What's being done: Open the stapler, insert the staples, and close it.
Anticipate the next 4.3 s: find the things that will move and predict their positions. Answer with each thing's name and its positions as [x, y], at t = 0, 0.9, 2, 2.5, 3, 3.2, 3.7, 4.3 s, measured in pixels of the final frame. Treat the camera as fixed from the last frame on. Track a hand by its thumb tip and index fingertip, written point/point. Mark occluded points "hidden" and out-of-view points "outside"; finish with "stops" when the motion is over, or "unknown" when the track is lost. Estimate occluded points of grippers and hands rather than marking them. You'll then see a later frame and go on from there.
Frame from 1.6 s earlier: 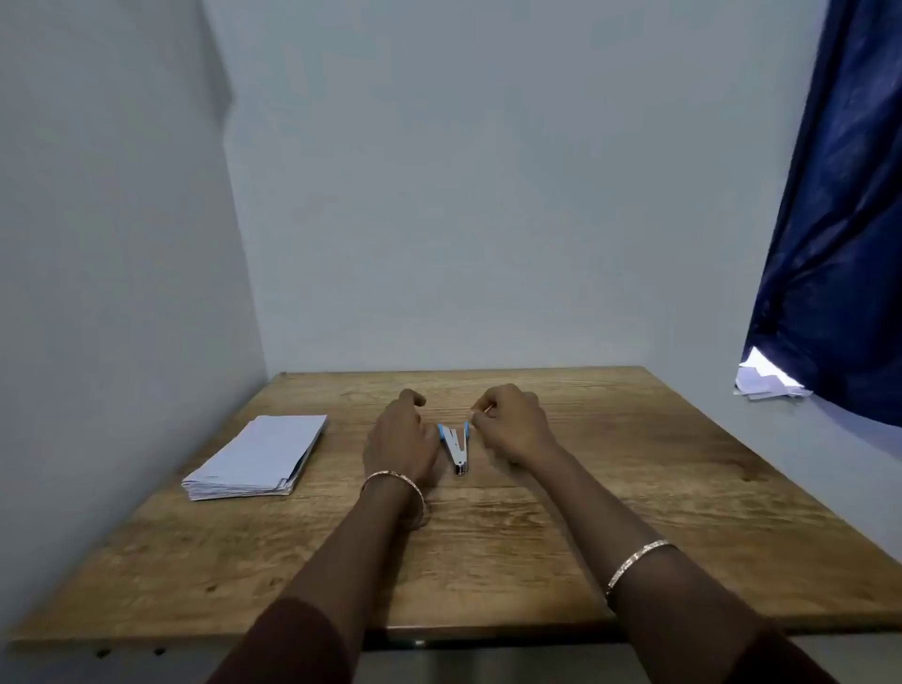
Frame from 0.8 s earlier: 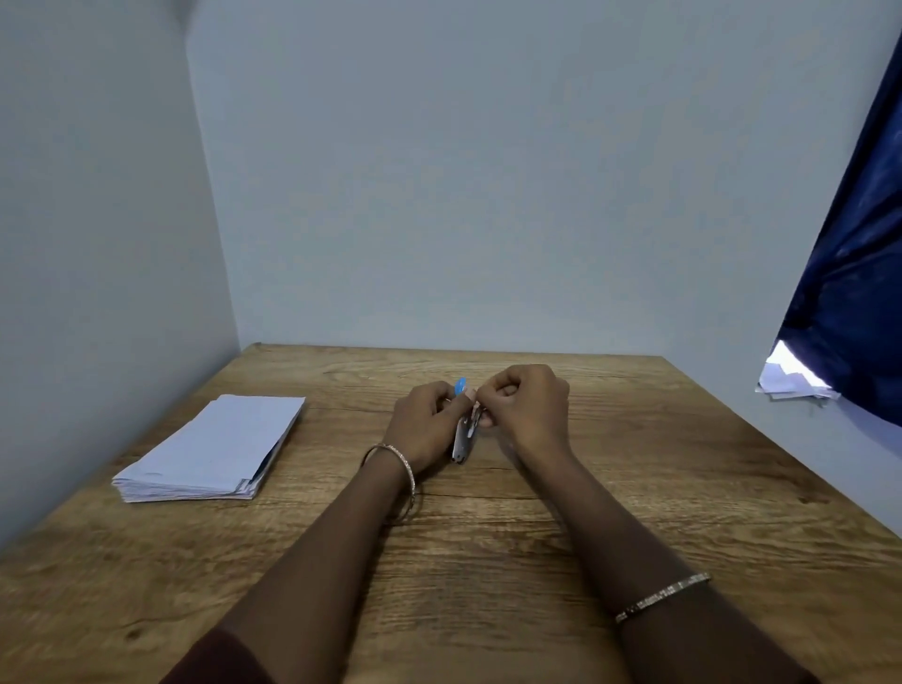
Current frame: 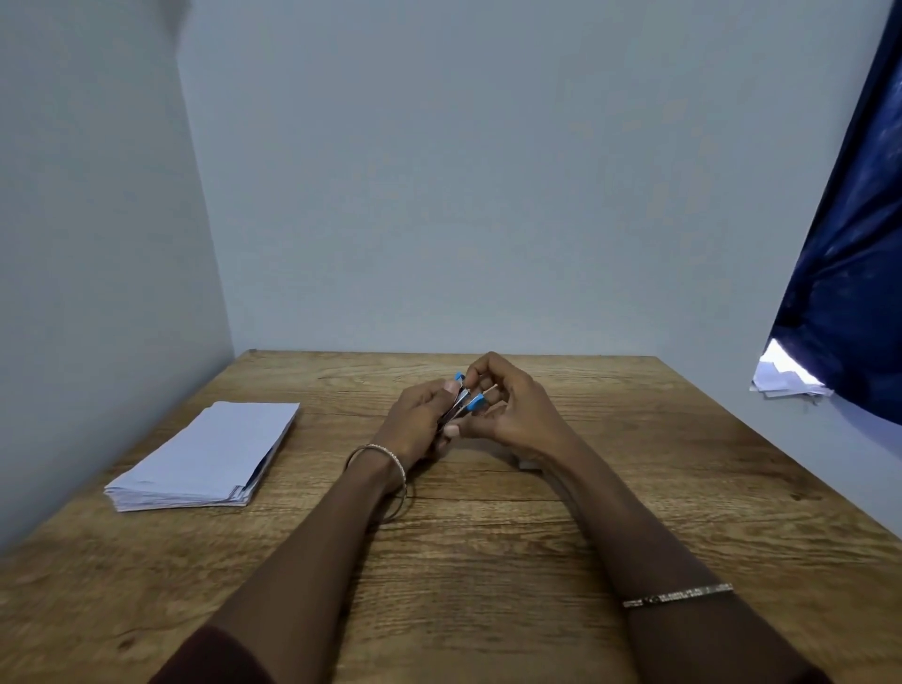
blue and silver stapler: [461, 406] [460, 386] [454, 422] [440, 426] [443, 434] stops
left hand: [452, 380]/[461, 409] [450, 368]/[457, 393] [456, 365]/[496, 403] [446, 377]/[475, 393] [447, 381]/[465, 402] [443, 384]/[465, 406] [440, 388]/[456, 410] [433, 383]/[457, 405]
right hand: [444, 430]/[466, 389] [456, 374]/[460, 386] [497, 360]/[497, 351] [482, 369]/[472, 358] [459, 382]/[454, 375] [458, 386]/[452, 383] [438, 391]/[458, 395] [462, 369]/[466, 378]

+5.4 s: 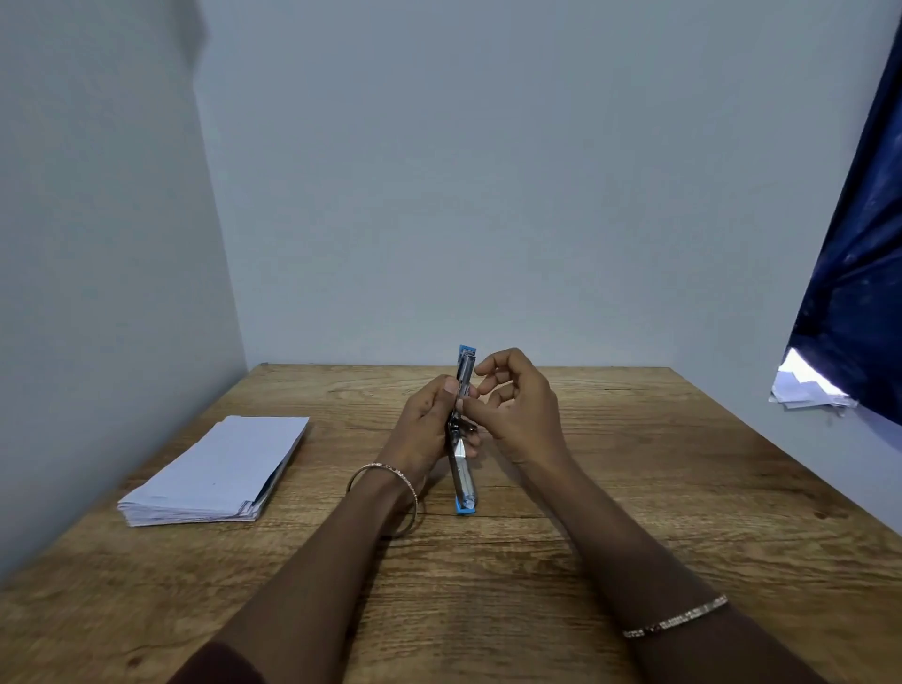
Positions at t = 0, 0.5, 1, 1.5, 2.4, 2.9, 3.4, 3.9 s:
blue and silver stapler: [459, 429] [459, 436] [459, 442] [457, 441] [457, 443] [454, 451] [463, 460] [461, 462]
small blue and white staple box: [537, 467] [537, 467] [537, 467] [537, 467] [537, 467] [538, 465] [512, 426] [494, 421]
left hand: [455, 378]/[477, 396] [454, 384]/[472, 402] [459, 389]/[478, 414] [448, 390]/[472, 411] [444, 389]/[468, 408] [465, 397]/[465, 417] [495, 413]/[506, 410] [490, 408]/[478, 416]
right hand: [458, 403]/[478, 375] [455, 406]/[460, 390] [460, 418]/[468, 406] [483, 398]/[494, 398] [564, 427]/[554, 423] [537, 481]/[534, 422] [507, 446]/[511, 401] [496, 443]/[509, 413]

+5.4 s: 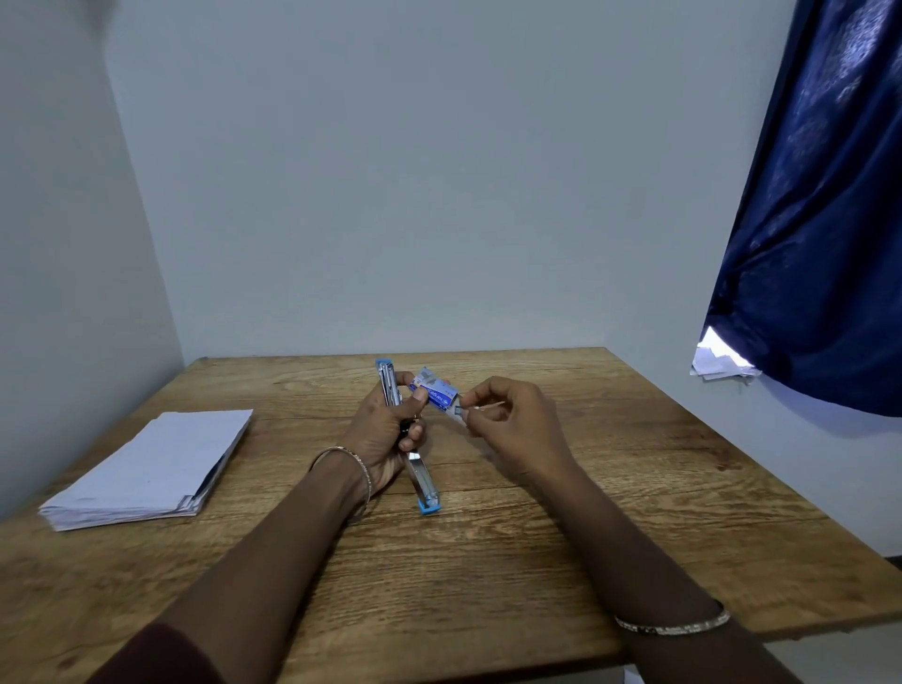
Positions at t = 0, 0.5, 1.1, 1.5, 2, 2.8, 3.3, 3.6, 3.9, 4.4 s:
blue and silver stapler: [406, 439] [407, 440] [403, 443] [399, 441] [408, 442] [415, 452] [407, 453] [406, 449] [427, 455] [440, 455]
small blue and white staple box: [437, 391] [438, 395] [434, 396] [427, 391] [434, 393] [447, 397] [476, 428] stops
left hand: [428, 393]/[417, 386] [430, 397]/[420, 390] [423, 394]/[413, 396] [417, 386]/[410, 393] [432, 384]/[428, 377] [444, 396]/[443, 399] [401, 375]/[428, 400] [398, 382]/[425, 400] [425, 392]/[446, 406] [428, 392]/[455, 404]
right hand: [469, 415]/[464, 407] [456, 417]/[455, 404] [470, 385]/[469, 390] [467, 408]/[480, 389] [449, 419]/[458, 400] [439, 418]/[433, 406] [455, 432]/[453, 429] [460, 417]/[451, 409] [455, 399]/[443, 386] [443, 406]/[440, 397]

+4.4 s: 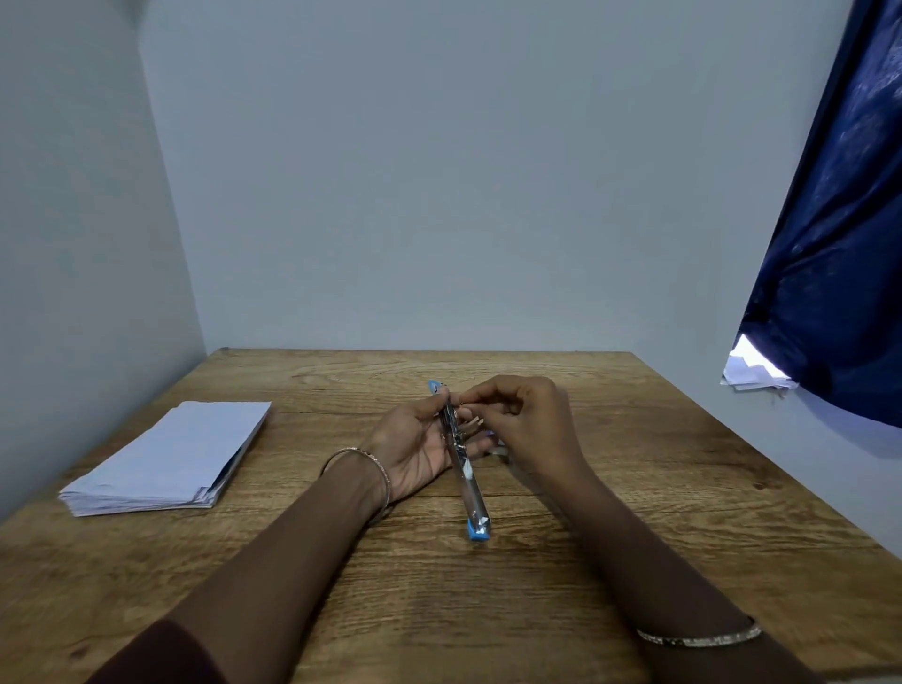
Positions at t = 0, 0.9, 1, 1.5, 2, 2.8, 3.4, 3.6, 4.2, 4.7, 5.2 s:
blue and silver stapler: [459, 457] [462, 461] [462, 460] [459, 464] [455, 463] [452, 457] [442, 451] [441, 451] [440, 454] [439, 450] [440, 446]
left hand: [449, 392]/[476, 406] [454, 395]/[490, 407] [457, 397]/[497, 408] [456, 401]/[497, 414] [453, 403]/[496, 420] [443, 397]/[469, 399] [437, 392]/[457, 397] [436, 394]/[470, 396] [437, 389]/[474, 401] [431, 397]/[467, 399] [424, 389]/[460, 395]
right hand: [465, 407]/[462, 398] [459, 410]/[459, 399] [456, 414]/[456, 401] [450, 418]/[453, 408] [451, 420]/[450, 409] [481, 418]/[445, 411] [478, 436]/[444, 380] [483, 431]/[448, 389] [479, 449]/[443, 397] [489, 422]/[462, 364] [444, 405]/[435, 394]

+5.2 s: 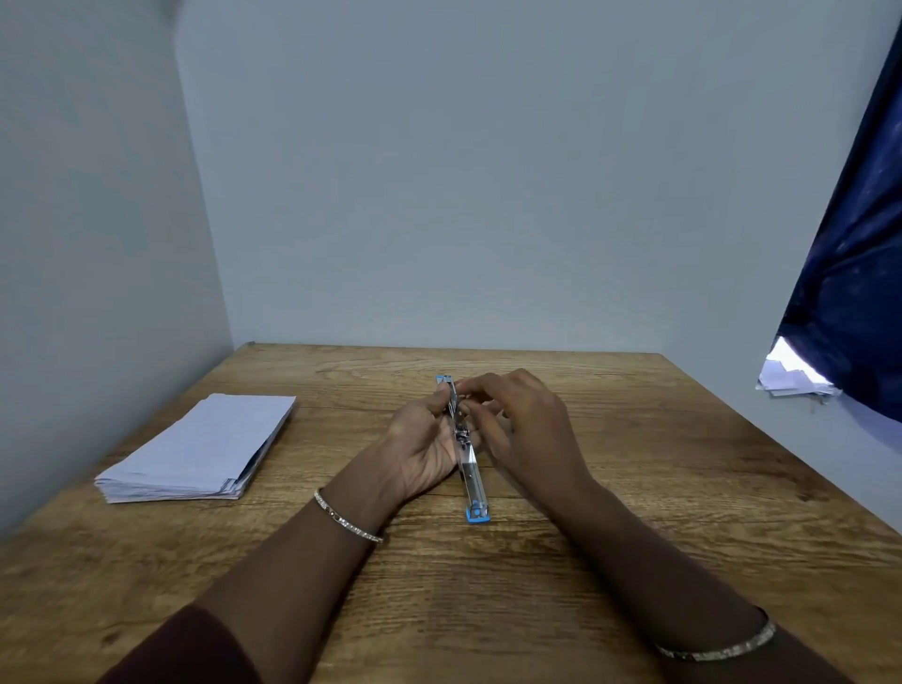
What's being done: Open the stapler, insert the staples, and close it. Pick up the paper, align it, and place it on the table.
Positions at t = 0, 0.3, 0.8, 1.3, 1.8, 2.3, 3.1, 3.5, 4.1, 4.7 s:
blue and silver stapler: [464, 446] [465, 447] [440, 422] [477, 389] [497, 383] [489, 383] [456, 429] [460, 440] stops
left hand: [448, 387]/[485, 395] [449, 388]/[484, 391] [415, 374]/[444, 368] [475, 379]/[499, 369] [484, 369]/[501, 362] [483, 364]/[498, 368] [399, 367]/[421, 380] [355, 410]/[369, 411] [221, 465]/[198, 438] [216, 466]/[204, 447]
right hand: [469, 404]/[460, 393] [474, 414]/[451, 390] [474, 444]/[438, 414] [477, 385]/[481, 365] [482, 393]/[481, 387] [480, 393]/[483, 379] [445, 421]/[466, 410] [436, 427]/[458, 414] [255, 416]/[288, 365] [235, 438]/[243, 395]

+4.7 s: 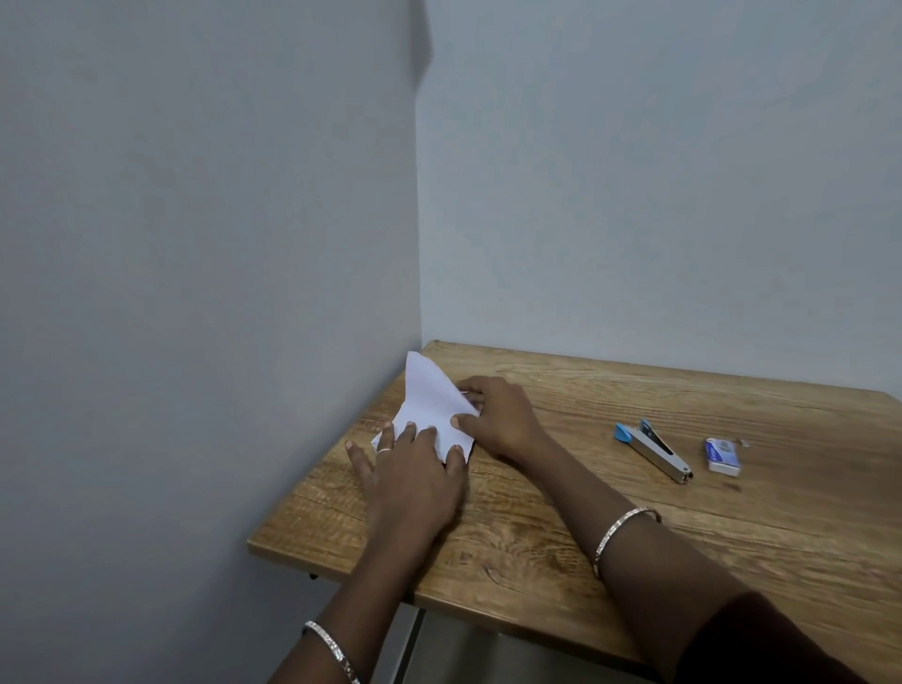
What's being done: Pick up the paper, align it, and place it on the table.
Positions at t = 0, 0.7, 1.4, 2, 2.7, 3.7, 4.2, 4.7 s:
white sheet of paper: [434, 406] [500, 358] [638, 512] [635, 390] [637, 375] [635, 386] stops
left hand: [451, 437]/[432, 421] [447, 417]/[425, 381] [581, 541]/[605, 518] [593, 427]/[602, 387] [618, 390]/[609, 388] [618, 397]/[606, 383] [620, 399]/[608, 385] [644, 416]/[623, 391]
right hand: [453, 418]/[455, 384] [525, 375]/[537, 367] [660, 549]/[659, 531] [651, 434]/[662, 422] [656, 399]/[663, 400] [658, 398]/[658, 408] [658, 399]/[663, 411] [659, 397]/[665, 411]

